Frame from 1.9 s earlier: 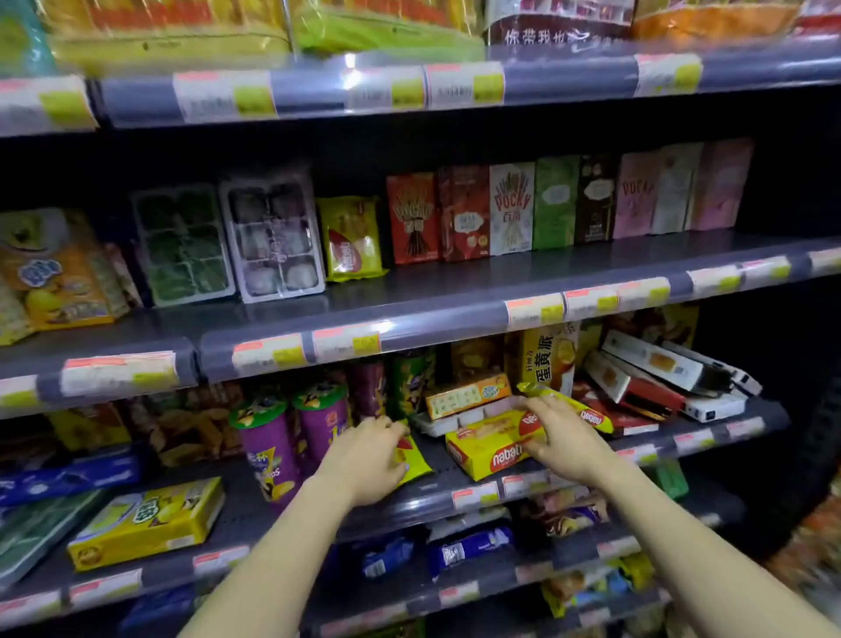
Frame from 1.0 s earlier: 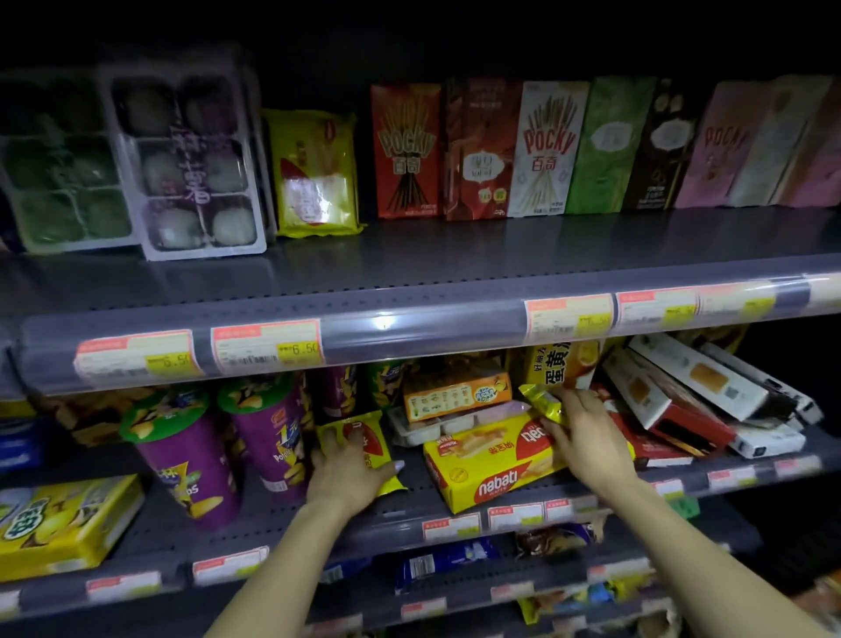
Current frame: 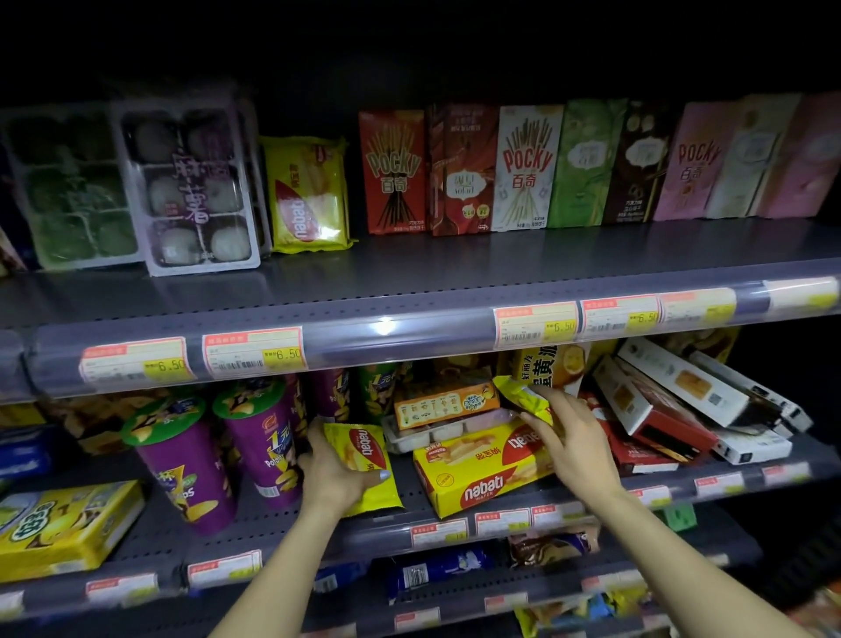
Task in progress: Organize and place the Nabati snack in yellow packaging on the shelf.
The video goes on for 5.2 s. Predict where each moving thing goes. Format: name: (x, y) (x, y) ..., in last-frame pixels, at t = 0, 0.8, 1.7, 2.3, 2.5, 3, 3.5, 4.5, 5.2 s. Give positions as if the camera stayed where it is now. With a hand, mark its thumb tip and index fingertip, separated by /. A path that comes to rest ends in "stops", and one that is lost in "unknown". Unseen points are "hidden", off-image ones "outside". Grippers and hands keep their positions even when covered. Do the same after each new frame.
yellow Nabati wafer packet: (360, 466) (365, 449) (398, 473) (322, 318) (291, 230) (282, 208) (305, 203) (291, 200) (294, 204)
yellow Nabati wafer packet: (531, 404) (479, 426) (475, 455) (413, 306) (375, 226) (343, 219) (340, 215) (310, 205) (311, 208)
left hand: (387, 475)/(314, 419) (382, 464)/(343, 416) (426, 484)/(378, 408) (365, 313)/(330, 241) (319, 225)/(309, 172) (290, 216)/(262, 175) (229, 257)/(231, 240) stops
right hand: (528, 416)/(530, 393) (482, 396)/(488, 403) (490, 387)/(470, 392) (436, 197)/(401, 218) (395, 107)/(362, 131) (323, 202)/(330, 160) (303, 201)/(330, 182) (290, 183)/(304, 156) (287, 186)/(305, 180)

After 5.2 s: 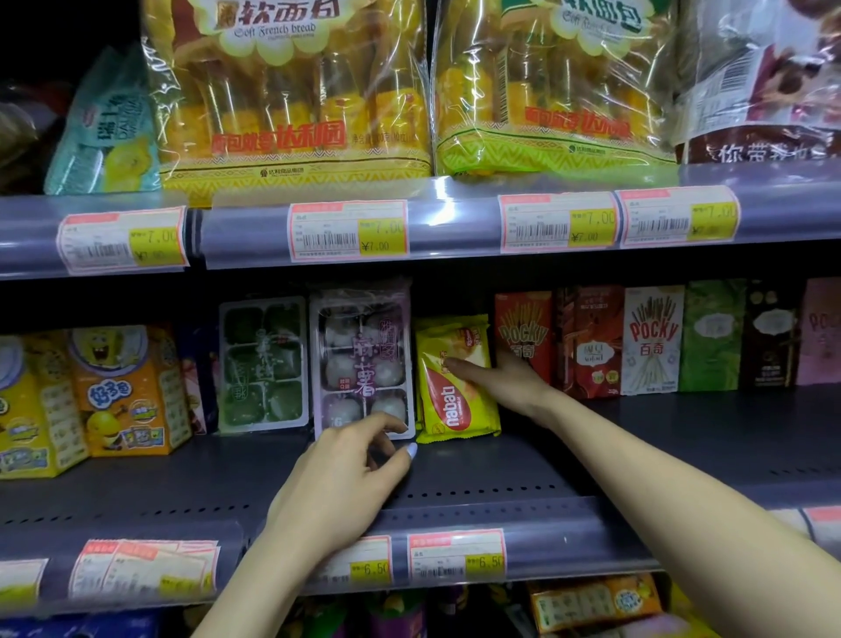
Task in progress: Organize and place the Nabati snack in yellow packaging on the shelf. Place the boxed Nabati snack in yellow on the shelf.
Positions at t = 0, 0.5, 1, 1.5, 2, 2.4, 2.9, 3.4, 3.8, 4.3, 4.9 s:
left hand: (414, 441)/(412, 427) (418, 445)/(418, 427) (565, 561)/(555, 513) outside outside outside outside outside outside outside outside
right hand: (444, 363)/(452, 353) (447, 388)/(473, 357) (580, 482)/(571, 444) outside outside outside outside outside outside outside outside

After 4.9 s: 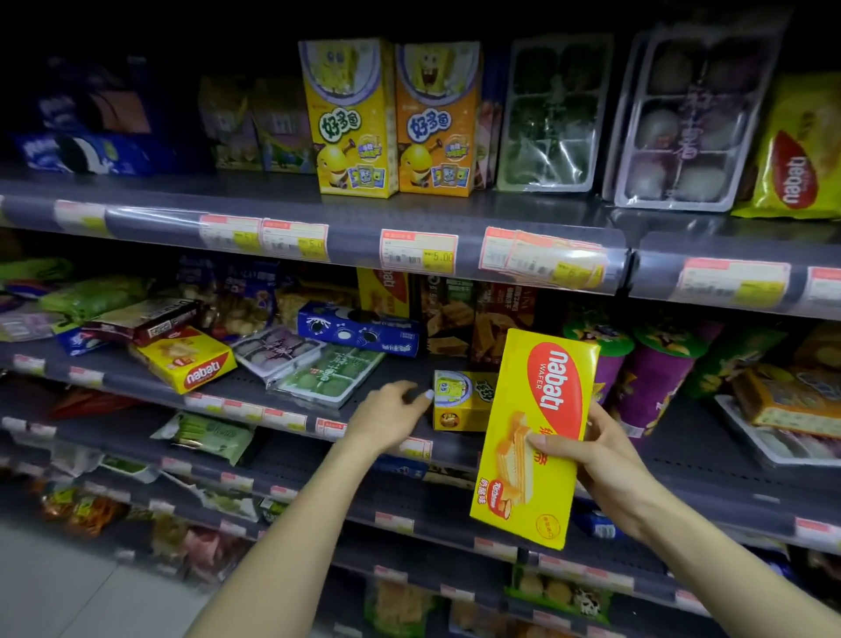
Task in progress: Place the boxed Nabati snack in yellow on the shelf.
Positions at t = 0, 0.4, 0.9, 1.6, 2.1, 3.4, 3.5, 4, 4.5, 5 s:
yellow Nabati wafer box: (535, 437) (463, 393) (428, 368) (419, 365) (416, 349) (391, 312) stops
purple mochi tray: (276, 351) (276, 351) (276, 351) (250, 346) (230, 343) (195, 334) stops
green mochi tray: (331, 372) (331, 372) (328, 371) (315, 366) (301, 359) (265, 351) stops
yellow SpongeBob cracker box: (476, 401) (504, 407) stops
blue Oreo box: (359, 330) (359, 330) (357, 332) (348, 333) (324, 330) (309, 326) stops
left hand: (432, 390)/(419, 379) (384, 378)/(386, 336) (354, 382)/(371, 346) (345, 382)/(352, 323) (328, 378)/(325, 316) (313, 384)/(308, 315) (317, 384)/(309, 315) (315, 377)/(314, 316) (311, 376)/(313, 318) (318, 379)/(309, 318)
right hand: (535, 461)/(534, 399) (451, 403)/(477, 362) (414, 367)/(444, 341) (405, 364)/(435, 340) (398, 350)/(436, 325) (381, 319)/(410, 294) (377, 317)/(412, 293) (384, 313)/(411, 301) (389, 316)/(413, 303) (394, 316)/(415, 302)

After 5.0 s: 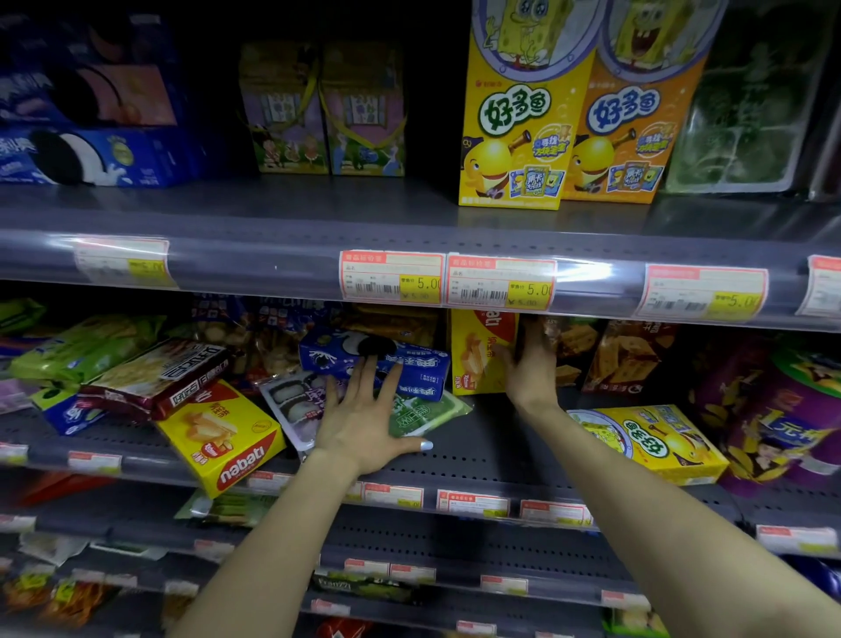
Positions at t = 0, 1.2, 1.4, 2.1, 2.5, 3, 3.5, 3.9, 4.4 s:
yellow Nabati wafer box: (221, 437) (221, 437) (220, 436) (231, 428) (312, 400) (435, 391) (484, 374) (499, 378) (492, 382)
left hand: (438, 441)/(397, 358) (249, 425)/(246, 415) (198, 434)/(179, 423) (220, 429)/(188, 424) (219, 409)/(216, 406) (350, 410)/(350, 407) (407, 444)/(397, 396) (404, 442)/(405, 384) (408, 445)/(405, 396)
right hand: (498, 346)/(517, 325) (337, 399)/(342, 398) (304, 410)/(321, 405) (254, 398)/(262, 407) (344, 372)/(352, 372) (485, 367)/(484, 359) (533, 349)/(541, 345) (554, 329)/(562, 332) (537, 368)/(543, 350)

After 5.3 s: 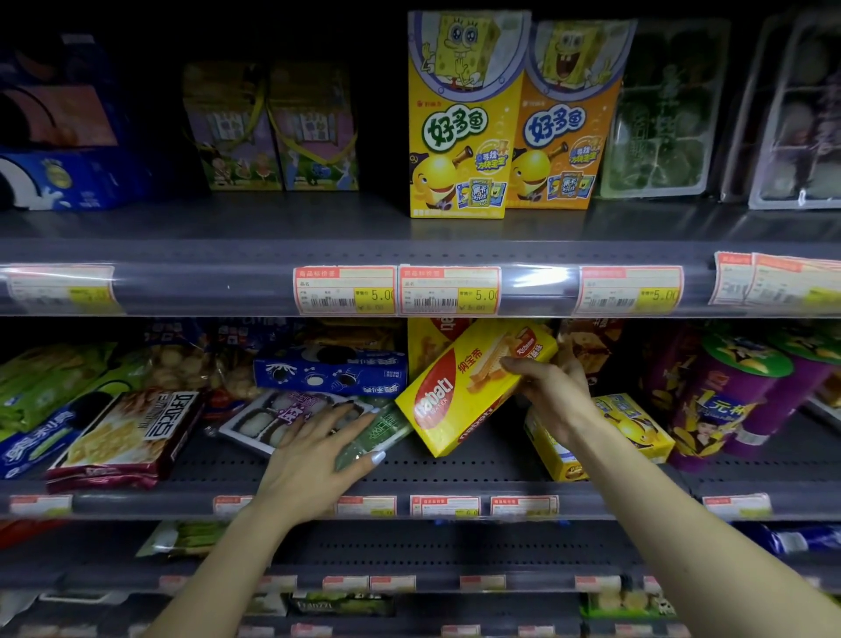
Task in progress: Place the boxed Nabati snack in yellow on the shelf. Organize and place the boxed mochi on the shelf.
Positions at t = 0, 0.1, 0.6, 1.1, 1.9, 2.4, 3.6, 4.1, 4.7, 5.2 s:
yellow Nabati wafer box: (476, 383) (477, 380) (481, 361) (465, 359) (440, 356) (439, 356) (454, 362) stops
purple mochi tray: (279, 421) (279, 421) (279, 421) (279, 421) (279, 421) (279, 421) (288, 422) (300, 441) (351, 483) (448, 507)
green mochi tray: (369, 438) (369, 438) (369, 438) (369, 438) (369, 438) (369, 438) (352, 446) (382, 453) (459, 482) (577, 491)
left hand: (374, 455)/(375, 405) (374, 457)/(375, 405) (374, 455)/(375, 404) (374, 455)/(375, 404) (366, 458)/(365, 407) (364, 464)/(361, 408) (317, 436)/(256, 420) (298, 460)/(267, 436) (324, 513)/(280, 446) (405, 531)/(371, 449)
right hand: (502, 364)/(527, 337) (503, 358)/(528, 330) (490, 334)/(506, 300) (473, 333)/(490, 314) (451, 327)/(469, 306) (447, 334)/(464, 330) (391, 428)/(400, 418) (415, 436)/(430, 429) (470, 429)/(468, 430) (543, 408)/(531, 416)

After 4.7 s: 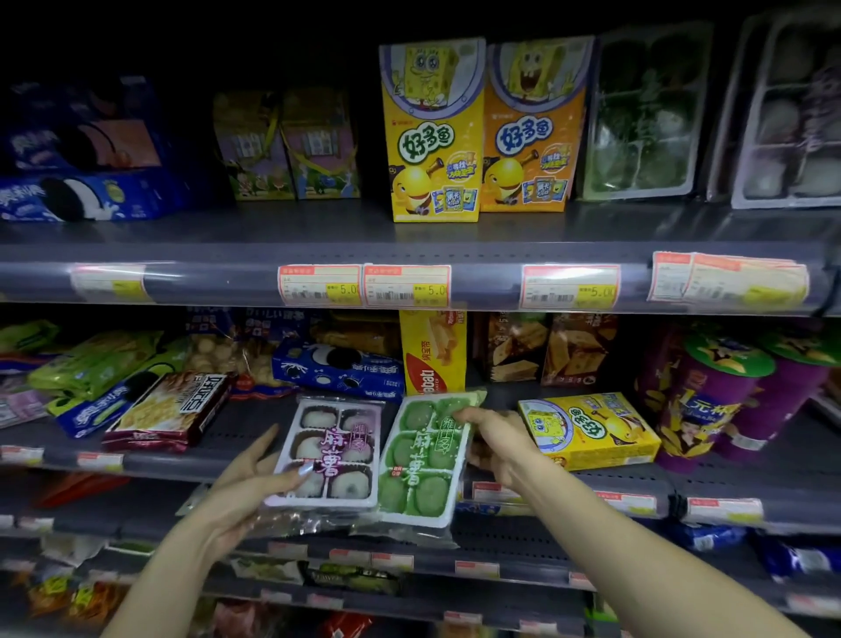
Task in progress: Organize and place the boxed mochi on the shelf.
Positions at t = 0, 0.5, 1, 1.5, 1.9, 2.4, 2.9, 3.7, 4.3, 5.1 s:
purple mochi tray: (330, 453) (381, 463) (485, 483) (663, 506) outside (839, 200) (644, 148) (618, 126) (627, 119) (625, 124)
green mochi tray: (424, 459) (510, 465) (631, 493) outside outside outside (827, 92) (710, 117) (672, 114) (680, 114)
left hand: (313, 480)/(286, 423) (372, 496)/(355, 427) (471, 526)/(431, 428) (581, 555)/(563, 421) (743, 441)/(698, 285) (756, 276)/(656, 145) (596, 218)/(534, 94) (601, 197)/(493, 96) (607, 197)/(504, 91) (596, 195)/(509, 92)
right hand: (454, 417)/(454, 419) (516, 399)/(508, 407) (628, 402)/(605, 413) outside/(801, 407) outside outside outside (694, 146)/(708, 66) (668, 127)/(700, 67) (701, 115)/(709, 67)

